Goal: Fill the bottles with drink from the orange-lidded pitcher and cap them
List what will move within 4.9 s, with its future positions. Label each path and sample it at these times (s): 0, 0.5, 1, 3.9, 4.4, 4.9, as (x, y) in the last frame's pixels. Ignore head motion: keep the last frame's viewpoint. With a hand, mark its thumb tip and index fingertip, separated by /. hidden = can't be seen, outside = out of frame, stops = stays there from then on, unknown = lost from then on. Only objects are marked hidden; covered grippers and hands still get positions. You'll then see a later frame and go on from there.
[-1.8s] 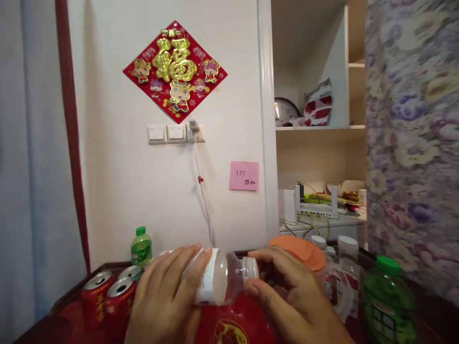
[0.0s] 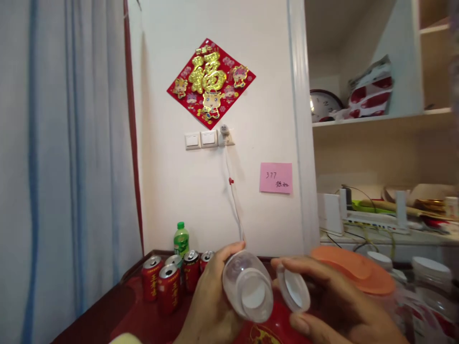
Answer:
clear plastic bottle with white label: (244, 282) (246, 295) (239, 272) (264, 311) stops
white bottle cap: (293, 289) (285, 286) (278, 284) hidden hidden hidden
orange-lidded pitcher: (356, 296) (356, 296) (356, 296) (356, 296) (353, 313) (339, 320)
left hand: (250, 295)/(240, 248) (250, 298)/(232, 251) (247, 279)/(235, 249) unknown

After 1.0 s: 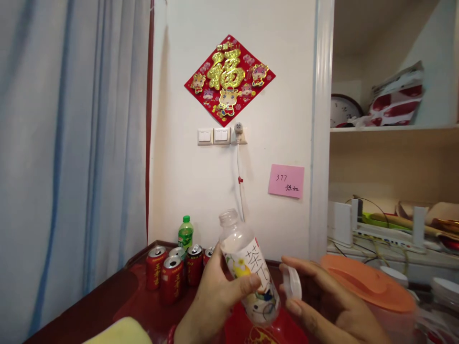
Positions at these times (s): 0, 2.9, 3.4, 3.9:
clear plastic bottle with white label: (248, 269) (267, 311) stops
orange-lidded pitcher: (371, 311) (371, 311) (367, 325) (354, 329)
right hand: (290, 299)/(277, 264) (425, 297)/(433, 327) (419, 293)/(433, 323) (382, 254)/(412, 291)

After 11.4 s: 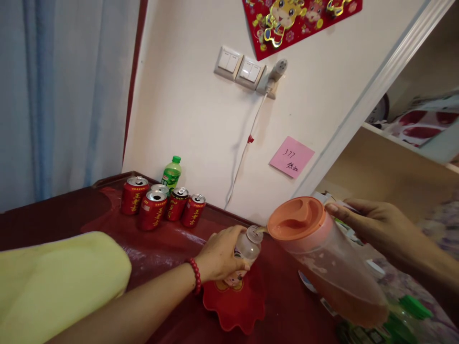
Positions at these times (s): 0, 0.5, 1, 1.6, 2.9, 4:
clear plastic bottle with white label: (243, 255) (244, 255) (243, 253) (249, 253) (252, 251) (246, 253)
orange-lidded pitcher: hidden (316, 259) (327, 261) (339, 264) (333, 281) (333, 283)
left hand: (247, 268)/(250, 234) (247, 269)/(250, 236) (245, 265)/(248, 236) (251, 257)/(252, 230) (260, 258)/(251, 228) (250, 258)/(248, 227)

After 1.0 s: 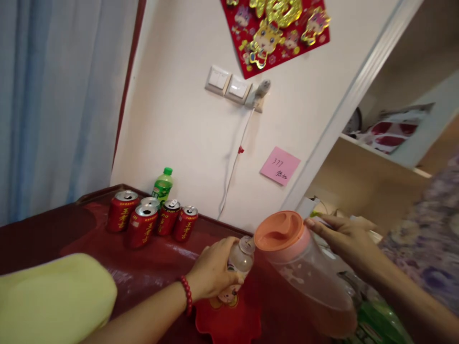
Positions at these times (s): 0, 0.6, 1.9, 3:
clear plastic bottle with white label: (237, 267) (243, 266) (247, 264) (241, 266)
orange-lidded pitcher: (319, 270) (330, 272) (327, 290) (327, 292)
left hand: (240, 279)/(243, 249) (246, 270)/(246, 242) (255, 271)/(245, 239) (245, 272)/(242, 239)

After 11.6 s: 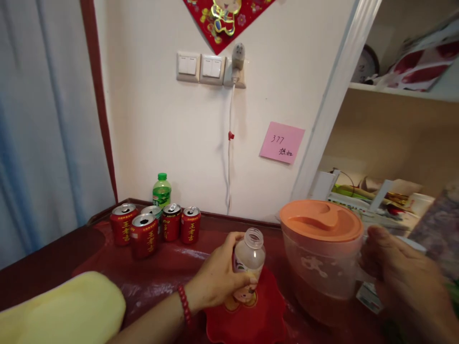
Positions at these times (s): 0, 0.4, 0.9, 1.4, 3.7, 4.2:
left hand: (253, 282)/(249, 241) (257, 274)/(250, 237) (261, 271)/(251, 237) (255, 278)/(251, 238) (251, 283)/(247, 242) (253, 284)/(247, 242)
right hand: (366, 228)/(376, 256) (368, 232)/(369, 255) (365, 235)/(364, 260) (375, 233)/(372, 258) (343, 206)/(357, 231) unknown

